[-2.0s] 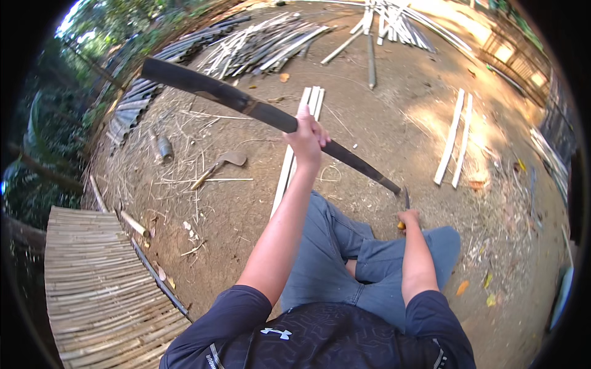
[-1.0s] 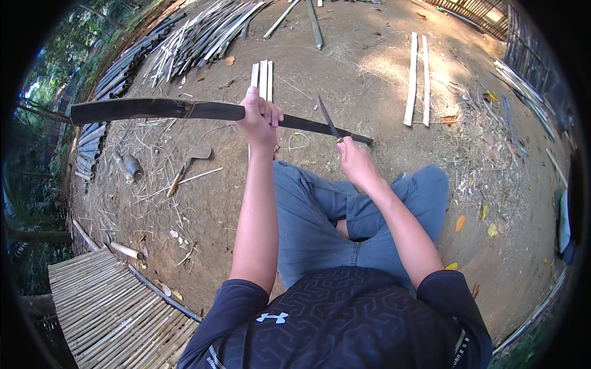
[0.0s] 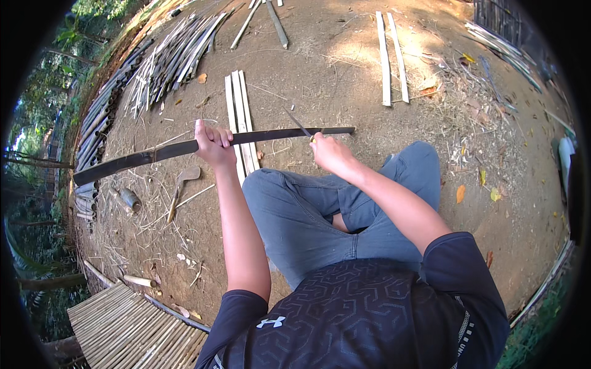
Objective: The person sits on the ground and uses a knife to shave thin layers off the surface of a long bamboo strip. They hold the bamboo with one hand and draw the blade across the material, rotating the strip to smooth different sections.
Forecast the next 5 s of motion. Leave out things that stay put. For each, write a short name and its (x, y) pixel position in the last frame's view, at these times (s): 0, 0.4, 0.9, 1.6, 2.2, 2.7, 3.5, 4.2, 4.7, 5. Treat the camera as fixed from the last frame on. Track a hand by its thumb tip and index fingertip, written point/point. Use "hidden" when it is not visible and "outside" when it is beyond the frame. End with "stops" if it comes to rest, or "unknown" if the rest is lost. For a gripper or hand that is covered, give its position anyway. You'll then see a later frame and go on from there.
long bamboo strip, dark outside and pale inside: (208, 144) (214, 139) (220, 129) (238, 118) (233, 124) (234, 122) (213, 128) (209, 136) (210, 134) (213, 133)
yellow-handled knife: (307, 134) (340, 128) (355, 132) (363, 132) (349, 128) (345, 126) (316, 126) (309, 128) (322, 130) (340, 129)
left hand: (197, 120)/(208, 136) (199, 116)/(211, 132) (198, 108)/(210, 122) (200, 101)/(210, 119) (190, 104)/(200, 122) (193, 105)/(206, 119) (204, 105)/(215, 123) (206, 110)/(217, 130) (206, 110)/(216, 130) (201, 110)/(213, 125)
right hand: (318, 140)/(325, 139) (342, 139)/(347, 139) (353, 141)/(359, 142) (354, 139)/(358, 141) (348, 137)/(351, 139) (345, 134)/(347, 136) (320, 132)/(326, 137) (318, 133)/(325, 137) (331, 138)/(337, 141) (343, 137)/(349, 142)

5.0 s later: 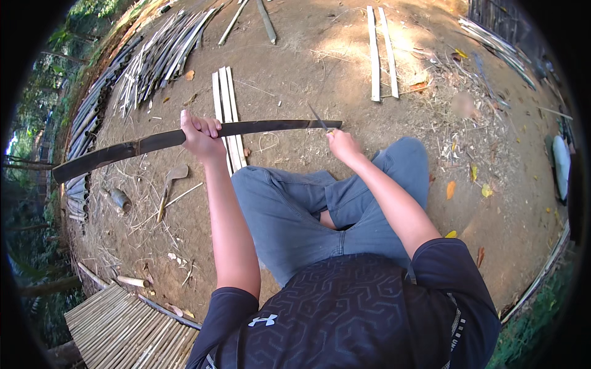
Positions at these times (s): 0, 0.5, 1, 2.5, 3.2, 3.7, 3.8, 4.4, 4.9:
long bamboo strip, dark outside and pale inside: (196, 135) (202, 127) (187, 117) (184, 110) (188, 108) (184, 105) (190, 104) (214, 99) (236, 107)
yellow-handled knife: (325, 127) (357, 132) (347, 132) stops
left hand: (183, 112)/(195, 127) (181, 107)/(197, 119) (189, 94)/(204, 108) (190, 86)/(207, 101) (191, 81)/(206, 95) (183, 81)/(198, 95) (191, 79)/(206, 93) (196, 72)/(209, 88) (194, 86)/(204, 91)
right hand: (329, 134)/(335, 140) (357, 137)/(356, 144) (297, 204)/(287, 180) (270, 167)/(277, 159) (302, 199)/(295, 183) (312, 255)/(297, 248) (337, 216)/(327, 205) (348, 228)/(339, 221) (338, 233)/(343, 230)

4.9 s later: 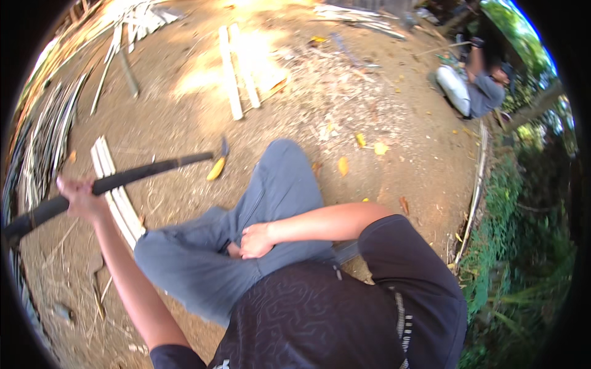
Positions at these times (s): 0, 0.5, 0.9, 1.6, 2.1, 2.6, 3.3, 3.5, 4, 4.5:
long bamboo strip, dark outside and pale inside: (103, 185) (101, 189) (101, 186) (72, 212) (69, 227) (69, 223) (68, 224) (69, 227) (74, 228) (86, 245)
yellow-handled knife: (221, 161) (221, 161) (221, 161) (217, 161) (221, 159) (197, 136) (151, 182) (157, 178) (165, 177) (157, 188)
left hand: (64, 179)/(73, 181) (57, 183)/(72, 195) (57, 179)/(71, 192) (56, 195)/(73, 203) (63, 202)/(77, 215) (66, 197)/(82, 204) (74, 188)/(92, 202) (74, 190)/(91, 204) (69, 199)/(85, 212) (68, 228)/(82, 236)
right hand: (248, 259)/(252, 253) (240, 256)/(236, 256) (234, 182)/(239, 168) (213, 169)/(222, 174) (213, 159)/(224, 160) (199, 147)/(208, 139) (155, 192)/(167, 190) (160, 187)/(170, 185) (167, 184)/(176, 181) (162, 196)/(170, 195)

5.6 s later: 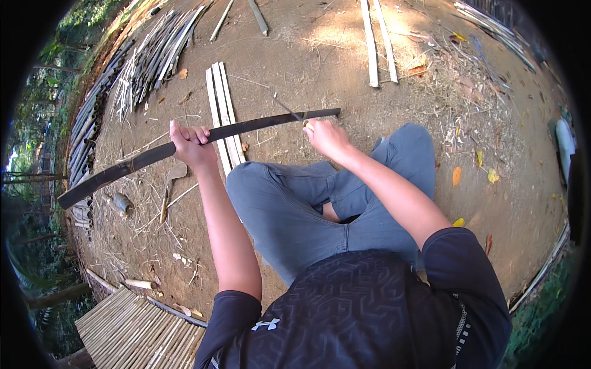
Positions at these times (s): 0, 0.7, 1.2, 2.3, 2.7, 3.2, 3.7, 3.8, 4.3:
long bamboo strip, dark outside and pale inside: (199, 139) (198, 58) (195, 63) (198, 99) (211, 94) (205, 102) (208, 101) (202, 111) (204, 106)
yellow-handled knife: (300, 119) (372, 114) (394, 112) (288, 115) (302, 113) (314, 115) (324, 115) (304, 120) (331, 123)
left hand: (171, 124)/(184, 138) (227, 33)/(241, 60) (224, 33)/(212, 38) (162, 83)/(183, 84) (157, 78)/(176, 83) (148, 94)/(168, 95) (143, 96)/(164, 97) stops
right hand: (308, 131)/(314, 132) (373, 114)/(367, 121) (393, 116)/(387, 119) (295, 131)/(301, 129) (305, 134)/(307, 132) (313, 136)/(314, 133) (319, 129)/(324, 124) (316, 131)/(321, 128) (334, 134)/(339, 134)

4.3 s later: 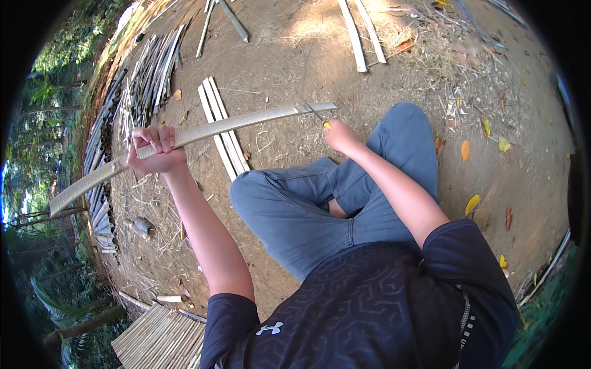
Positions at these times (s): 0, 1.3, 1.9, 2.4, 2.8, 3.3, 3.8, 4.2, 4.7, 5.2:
long bamboo strip, dark outside and pale inside: (185, 137) (227, 94) (243, 89) (192, 149) (206, 172) (217, 183) (219, 181) stops
yellow-handled knife: (321, 119) (399, 80) (398, 81) (326, 122) (307, 131) (331, 127) (347, 119) (323, 130) (311, 137) (319, 136)
left hand: (129, 145)/(148, 140) (174, 84)/(190, 85) (180, 80)/(206, 85) (193, 135)/(221, 135) (208, 146)/(223, 158) (211, 166)/(224, 173) (212, 165)/(224, 173) (215, 170)/(227, 174) (220, 171)/(230, 176) (221, 171)/(229, 177)
right hand: (326, 130)/(332, 129) (397, 86)/(395, 90) (395, 89)/(394, 92) (325, 129)/(330, 123) (313, 145)/(320, 135) (336, 142)/(339, 133) (348, 132)/(350, 125) (325, 138)/(333, 139) (310, 147)/(321, 143) (317, 146)/(327, 142)

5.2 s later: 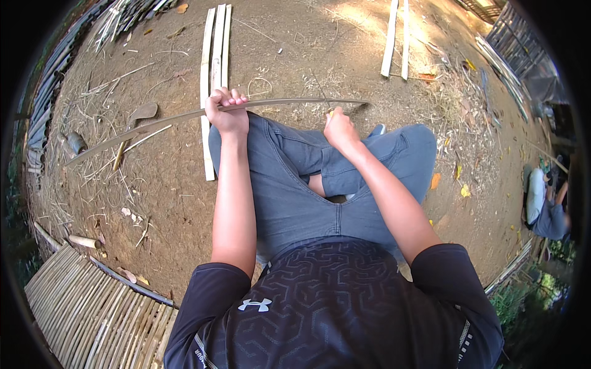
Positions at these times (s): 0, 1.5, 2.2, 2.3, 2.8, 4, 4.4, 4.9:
long bamboo strip, dark outside and pale inside: (211, 110) (225, 109) (228, 106) (235, 102) (231, 104) (208, 103) (214, 100) (228, 94)
yellow-handled knife: (329, 108) (323, 113) (349, 105) hidden hidden (320, 106) (350, 110) (362, 109)
left hand: (217, 94)/(223, 105) (208, 97)/(211, 107) (205, 95)/(210, 101) (207, 91)/(213, 99) (207, 90)/(213, 97) (206, 89)/(219, 94) stops
right hand: (324, 116)/(332, 117) (338, 119)/(340, 119) (349, 114)/(355, 111) (358, 116)/(362, 113) (363, 117)/(364, 115) (333, 113)/(339, 112) (348, 113)/(352, 116) (351, 112)/(354, 114)

